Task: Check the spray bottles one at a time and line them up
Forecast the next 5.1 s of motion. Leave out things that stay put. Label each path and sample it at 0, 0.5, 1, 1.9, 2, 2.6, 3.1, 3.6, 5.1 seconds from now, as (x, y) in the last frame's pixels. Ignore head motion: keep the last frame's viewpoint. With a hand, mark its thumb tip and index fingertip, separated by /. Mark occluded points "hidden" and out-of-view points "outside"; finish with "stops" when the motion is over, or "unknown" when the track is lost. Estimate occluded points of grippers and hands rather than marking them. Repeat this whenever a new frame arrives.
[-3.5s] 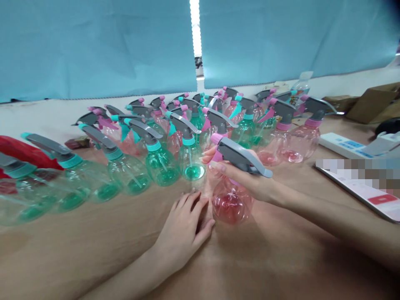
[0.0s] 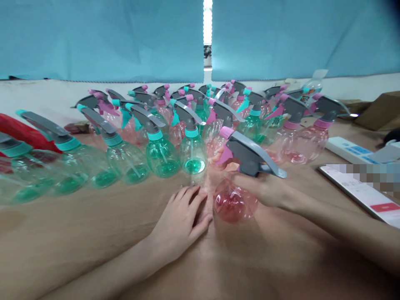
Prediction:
right hand: (231, 174)/(237, 178) (227, 172)/(226, 174) (227, 171)/(226, 173) (223, 172)/(221, 164) (224, 172)/(222, 167) (227, 172)/(234, 177) (224, 173)/(230, 174) (221, 172)/(212, 155) (223, 170)/(223, 166)

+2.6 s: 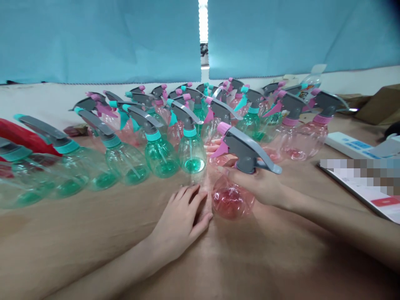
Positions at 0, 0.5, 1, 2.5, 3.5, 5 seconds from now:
right hand: (226, 171)/(232, 176) (222, 172)/(229, 172) (219, 171)/(210, 154) (221, 169)/(222, 165) stops

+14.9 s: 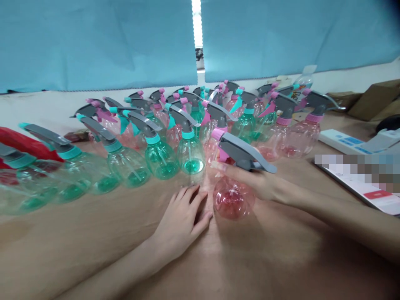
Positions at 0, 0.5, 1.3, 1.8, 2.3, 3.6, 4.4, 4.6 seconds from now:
pink spray bottle with grey trigger head: (236, 179) (235, 179) (244, 179) (261, 149) (249, 136) (249, 130) stops
pink spray bottle with grey trigger head: (279, 132) (279, 132) (279, 132) (279, 132) (279, 132) (286, 132) (284, 215) (270, 222)
left hand: (210, 212)/(210, 195) (210, 212)/(209, 196) (209, 211)/(209, 195) (222, 215)/(226, 203) (240, 210)/(247, 201) (260, 177)/(264, 169) (271, 250)/(268, 193) (257, 253)/(259, 200)
right hand: (219, 168)/(227, 170) (215, 167)/(224, 172) (229, 191)/(239, 180) (251, 149)/(263, 143) (238, 136)/(251, 132) (275, 132)/(284, 131) (273, 228)/(272, 193) (255, 229)/(236, 190)

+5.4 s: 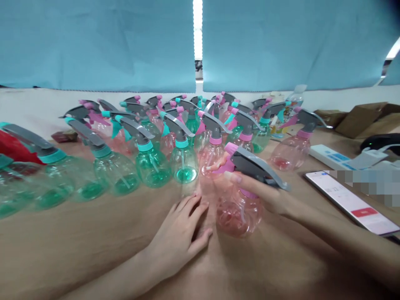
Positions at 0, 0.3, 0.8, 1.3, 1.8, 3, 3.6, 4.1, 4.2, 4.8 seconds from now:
right hand: (228, 175)/(241, 179) (233, 171)/(242, 179) (226, 172)/(218, 160) (227, 176)/(221, 170) (225, 177)/(223, 169) unknown

